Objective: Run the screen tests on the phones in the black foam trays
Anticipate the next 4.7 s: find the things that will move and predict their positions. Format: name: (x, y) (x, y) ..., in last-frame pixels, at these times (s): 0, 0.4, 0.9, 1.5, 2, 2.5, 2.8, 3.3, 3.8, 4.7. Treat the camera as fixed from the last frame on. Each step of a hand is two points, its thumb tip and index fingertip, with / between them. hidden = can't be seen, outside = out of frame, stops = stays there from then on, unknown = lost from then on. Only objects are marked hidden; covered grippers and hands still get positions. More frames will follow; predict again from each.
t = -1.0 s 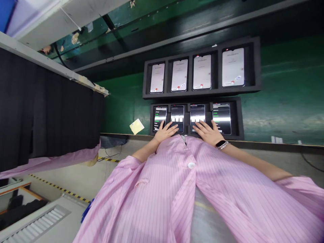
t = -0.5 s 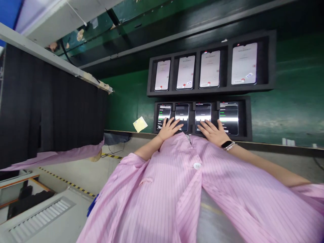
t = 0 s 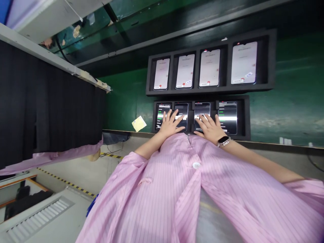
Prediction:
left hand: (183, 127)/(183, 116) (166, 127)/(160, 118) (165, 126)/(159, 118) (163, 126)/(159, 120) (167, 134)/(162, 124) (166, 134)/(163, 124) (166, 134)/(163, 124) (166, 134)/(163, 124) (166, 134)/(163, 124) (168, 127)/(164, 118)
right hand: (194, 130)/(194, 118) (211, 130)/(217, 117) (220, 131)/(229, 120) (221, 131)/(230, 120) (218, 136)/(223, 125) (217, 137)/(221, 126) (217, 136)/(221, 126) (216, 136)/(221, 126) (217, 136)/(221, 126) (218, 134)/(228, 122)

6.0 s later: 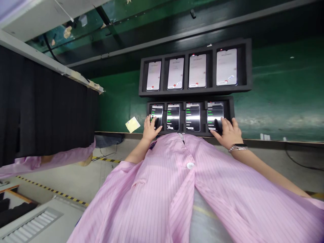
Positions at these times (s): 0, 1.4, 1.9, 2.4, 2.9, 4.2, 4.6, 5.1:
left hand: (160, 126)/(155, 117) (157, 130)/(152, 121) (154, 131)/(151, 124) (154, 131)/(149, 122) (163, 118)/(158, 109) (184, 89)/(180, 80) (160, 88)/(152, 78) (160, 88)/(156, 82)
right hand: (212, 130)/(222, 118) (192, 131)/(192, 121) (209, 132)/(217, 120) (213, 133)/(219, 121) (190, 123)/(191, 111) (204, 87)/(208, 75) (224, 85)/(233, 75) (220, 86)/(235, 72)

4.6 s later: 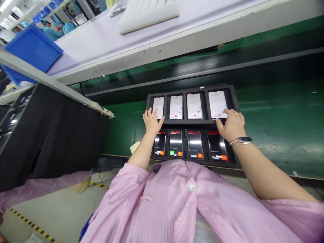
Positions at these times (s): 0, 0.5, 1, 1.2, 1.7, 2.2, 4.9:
left hand: (162, 117)/(156, 109) (162, 118)/(159, 112) (160, 149)/(155, 140) (158, 156)/(153, 148) (159, 157)/(153, 146) (158, 157)/(154, 149) unknown
right hand: (217, 119)/(224, 110) (214, 119)/(225, 108) (217, 156)/(222, 145) (217, 163)/(221, 153) (214, 161)/(223, 149) (210, 164)/(215, 151) unknown

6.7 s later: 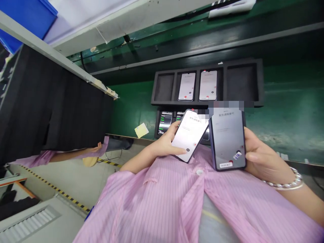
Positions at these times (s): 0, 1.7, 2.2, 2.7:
light blue smartphone: (189, 135) hidden hidden (169, 108)

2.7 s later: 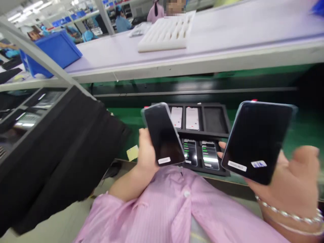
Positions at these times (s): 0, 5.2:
light blue smartphone: (163, 134) (171, 117)
smartphone with two stickers: (176, 117) (175, 153)
smartphone with white label: (192, 118) (241, 180)
left hand: (143, 124)/(163, 125) (175, 146)/(172, 134)

